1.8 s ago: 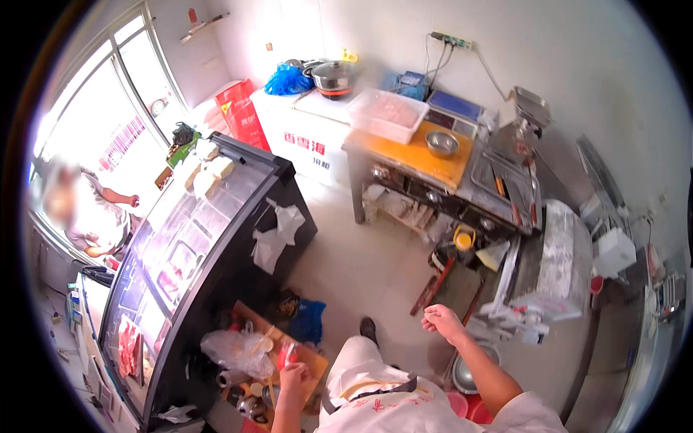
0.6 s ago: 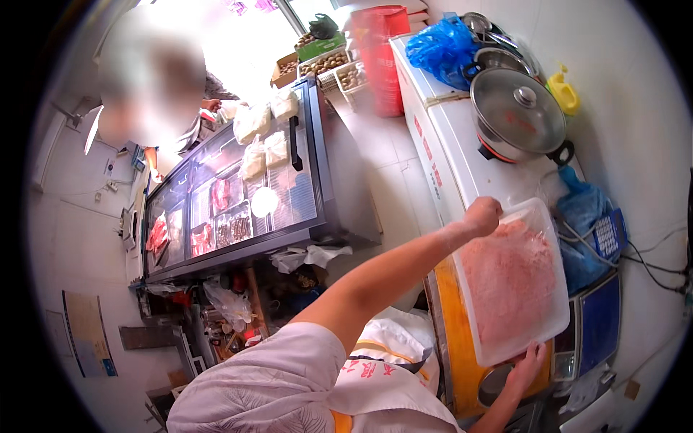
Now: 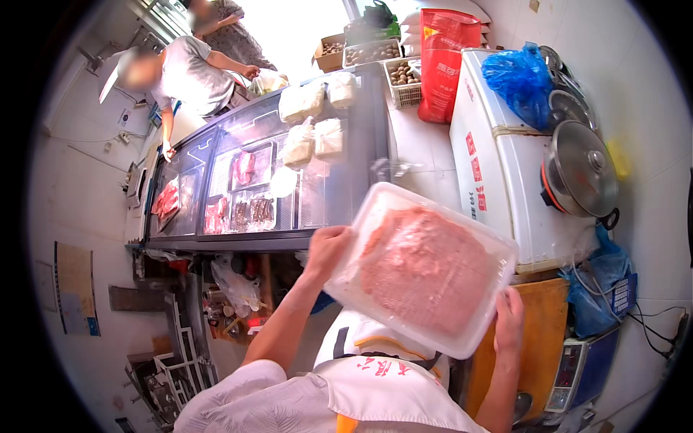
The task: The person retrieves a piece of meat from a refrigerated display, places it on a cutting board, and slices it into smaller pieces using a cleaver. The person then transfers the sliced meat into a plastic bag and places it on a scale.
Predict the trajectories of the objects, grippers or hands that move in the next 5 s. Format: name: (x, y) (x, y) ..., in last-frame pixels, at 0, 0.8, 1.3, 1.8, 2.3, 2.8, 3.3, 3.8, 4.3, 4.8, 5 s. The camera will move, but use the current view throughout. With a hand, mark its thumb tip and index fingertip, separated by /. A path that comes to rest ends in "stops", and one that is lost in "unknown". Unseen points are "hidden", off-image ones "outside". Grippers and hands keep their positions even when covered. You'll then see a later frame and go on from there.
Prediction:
white plastic tub of minced meat: (422, 268) (316, 210) (307, 203) (305, 197) stops
small steel bowl: (520, 406) (520, 406) (520, 406) (513, 406) outside stops
left hand: (351, 231)/(356, 233) (263, 211)/(268, 213) (342, 251)/(348, 244) (435, 331)/(437, 332) (462, 377)/(461, 376) (441, 379)/(446, 376) (411, 366)/(413, 367) (429, 380)/(430, 380) (460, 409)/(473, 397) (470, 399)/(473, 399) (408, 395)/(409, 391)
right hand: (500, 295)/(494, 294) (370, 192)/(371, 197) (435, 286)/(438, 285) (493, 414)/(489, 412) outside outside (572, 427)/(580, 429) (556, 417)/(555, 427) outside (521, 416)/(524, 418) (454, 430)/(467, 429)

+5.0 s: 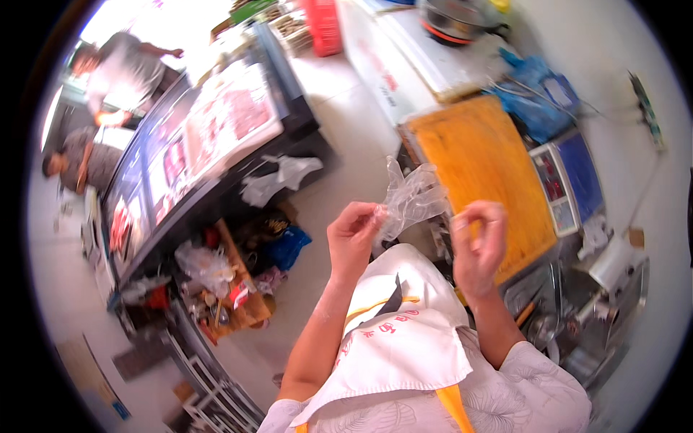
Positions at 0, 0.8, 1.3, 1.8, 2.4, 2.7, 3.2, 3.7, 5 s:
long strip of raw pork: (118, 225) (118, 225) (118, 225) (118, 225) (118, 225) (118, 225) (118, 225) (118, 225) (107, 235)
left hand: (383, 215)/(381, 212) (246, 362)/(244, 358) (216, 397)/(218, 397) (188, 396)/(187, 396) (154, 364)/(154, 361) (126, 330)/(126, 327) (107, 288)/(112, 282) (125, 258)/(122, 247) (121, 249)/(122, 244)
right hand: (456, 220)/(468, 210) (240, 355)/(237, 349) (219, 394)/(207, 391) (182, 389)/(181, 387) (147, 359)/(148, 356) (128, 339)/(128, 337) (109, 303)/(108, 304) (107, 272)/(109, 271) (92, 230)/(91, 229)

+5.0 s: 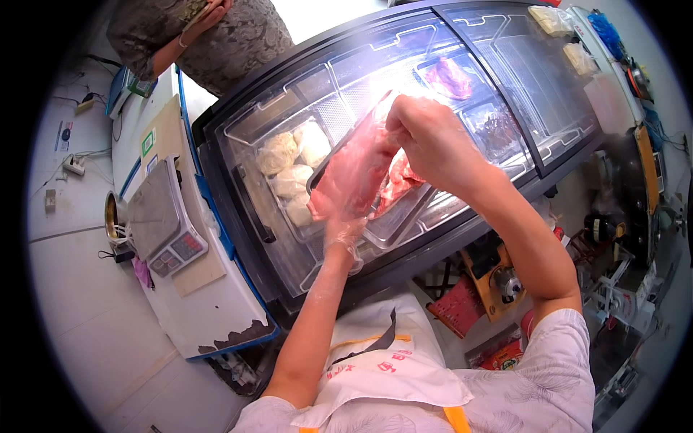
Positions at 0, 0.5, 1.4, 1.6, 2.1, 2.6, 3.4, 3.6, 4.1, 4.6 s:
long strip of raw pork: (353, 173) (506, 313) (559, 393) (579, 379) (635, 319) (664, 225) (647, 175) (650, 174) (643, 167) (641, 165)
left hand: (367, 215)/(359, 204) (428, 324)/(450, 296) (543, 389)/(539, 386) (569, 376)/(563, 374) (623, 316)/(619, 316) (654, 234)/(652, 233) (647, 194)/(646, 197) (646, 172)/(644, 171) (647, 164)/(649, 160) (646, 162)/(646, 158)
right hand: (396, 130)/(402, 126) (568, 391)/(579, 398) (580, 401)/(580, 401) (592, 392)/(592, 392) (649, 326)/(649, 327) (677, 219)/(678, 220) (647, 143)/(646, 142) (654, 146)/(652, 145) (652, 247)/(653, 245) (650, 260)/(652, 259)

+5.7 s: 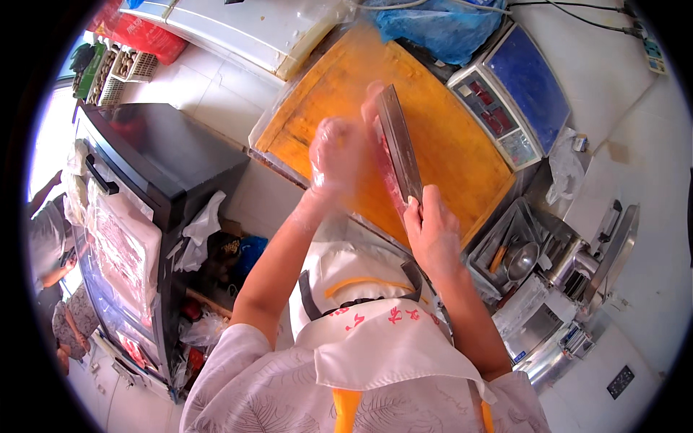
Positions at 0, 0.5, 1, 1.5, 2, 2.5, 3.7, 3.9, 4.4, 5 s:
long strip of raw pork: (382, 146) (387, 150) (382, 144) (381, 145) (382, 140) (381, 121) (393, 158) (392, 153) (394, 150) (397, 162)
cleaver with wooden handle: (398, 146) (394, 150) (384, 126) (381, 126) (381, 119) (376, 103) (396, 161) (393, 148) (403, 142) (410, 178)
left hand: (354, 133)/(352, 127) (369, 112)/(366, 104) (367, 112)/(366, 102) (364, 113)/(360, 102) (364, 115)/(361, 104) (367, 114)/(362, 105) (389, 167)/(380, 166) (392, 165)/(380, 165) (390, 160)/(380, 164) (391, 157)/(380, 162)
right hand: (412, 204)/(422, 203) (404, 198)/(411, 196) (402, 186)/(407, 182) (401, 193)/(406, 188) (398, 185)/(402, 177) (387, 152)/(391, 147) (415, 218)/(419, 209) (412, 206)/(415, 198) (414, 200)/(422, 192) (423, 230)/(431, 224)

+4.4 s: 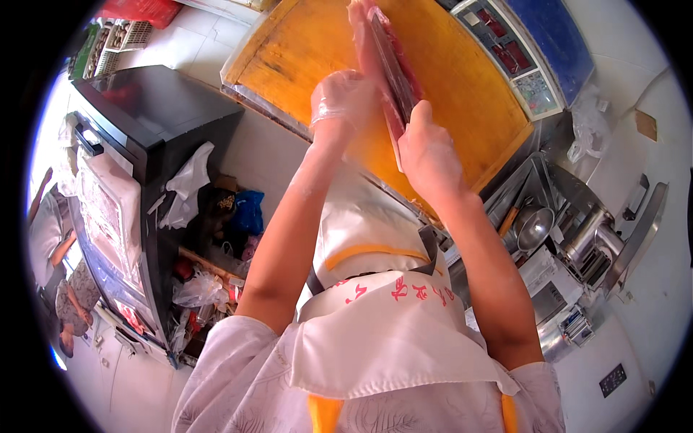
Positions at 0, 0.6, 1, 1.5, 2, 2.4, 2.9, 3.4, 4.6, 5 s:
long strip of raw pork: (386, 78) (390, 94) (390, 85) (396, 90) (396, 94) (396, 91) (406, 108) (401, 96) (407, 109) (406, 109)
cleaver with wooden handle: (395, 67) (403, 109) (407, 108) (415, 121) (420, 146) (421, 153) (423, 171) (420, 156) (451, 218) (422, 132)
left hand: (379, 88)/(369, 95) (382, 88)/(371, 95) (382, 85)/(371, 95) (376, 84)/(366, 93) (383, 96)/(373, 98) (387, 94)/(375, 100) (393, 113)/(383, 112) (385, 102)/(374, 105) (389, 107)/(375, 115) (389, 85)/(372, 95)
right hand: (408, 135)/(418, 126) (418, 173)/(428, 166) (424, 172)/(431, 166) (432, 182)/(435, 175) (434, 208)/(439, 198) (430, 212)/(437, 198) (433, 232)/(439, 221) (434, 221)/(439, 204) (462, 264)/(470, 264) (437, 196)/(448, 196)

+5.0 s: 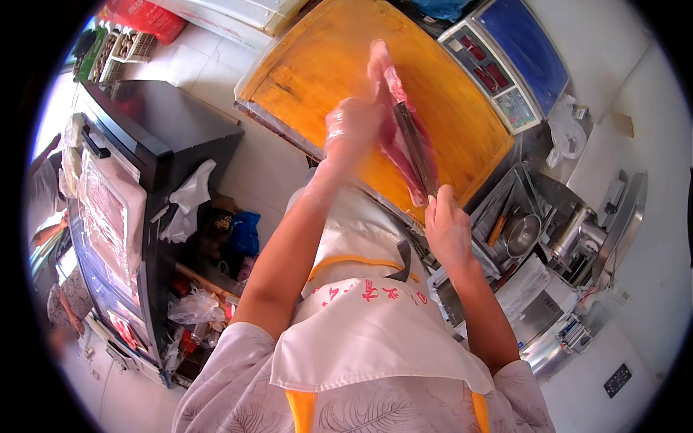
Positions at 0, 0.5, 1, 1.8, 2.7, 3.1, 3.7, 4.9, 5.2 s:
long strip of raw pork: (401, 128) (400, 118) (402, 125) (412, 149) (390, 108) (391, 106) (384, 89) (378, 105) (370, 105)
cleaver with wooden handle: (415, 147) (407, 128) (411, 139) (423, 181) (414, 139) (428, 183) (387, 75) (425, 165) (430, 163)
left hand: (386, 107)/(371, 116) (378, 112)/(373, 116) (374, 111)/(367, 112) (380, 114)/(372, 119) (366, 49)/(351, 53) (369, 50)/(352, 54) (370, 54)/(357, 60) (327, 61)/(316, 69) (312, 76)/(301, 80)
right hand: (429, 203)/(439, 203) (422, 183)/(429, 176) (430, 194)/(438, 183) (436, 233)/(445, 222) (432, 192)/(439, 180) (448, 245)/(453, 237) (405, 124)/(415, 119) (444, 219)/(452, 210) (448, 209)/(458, 207)

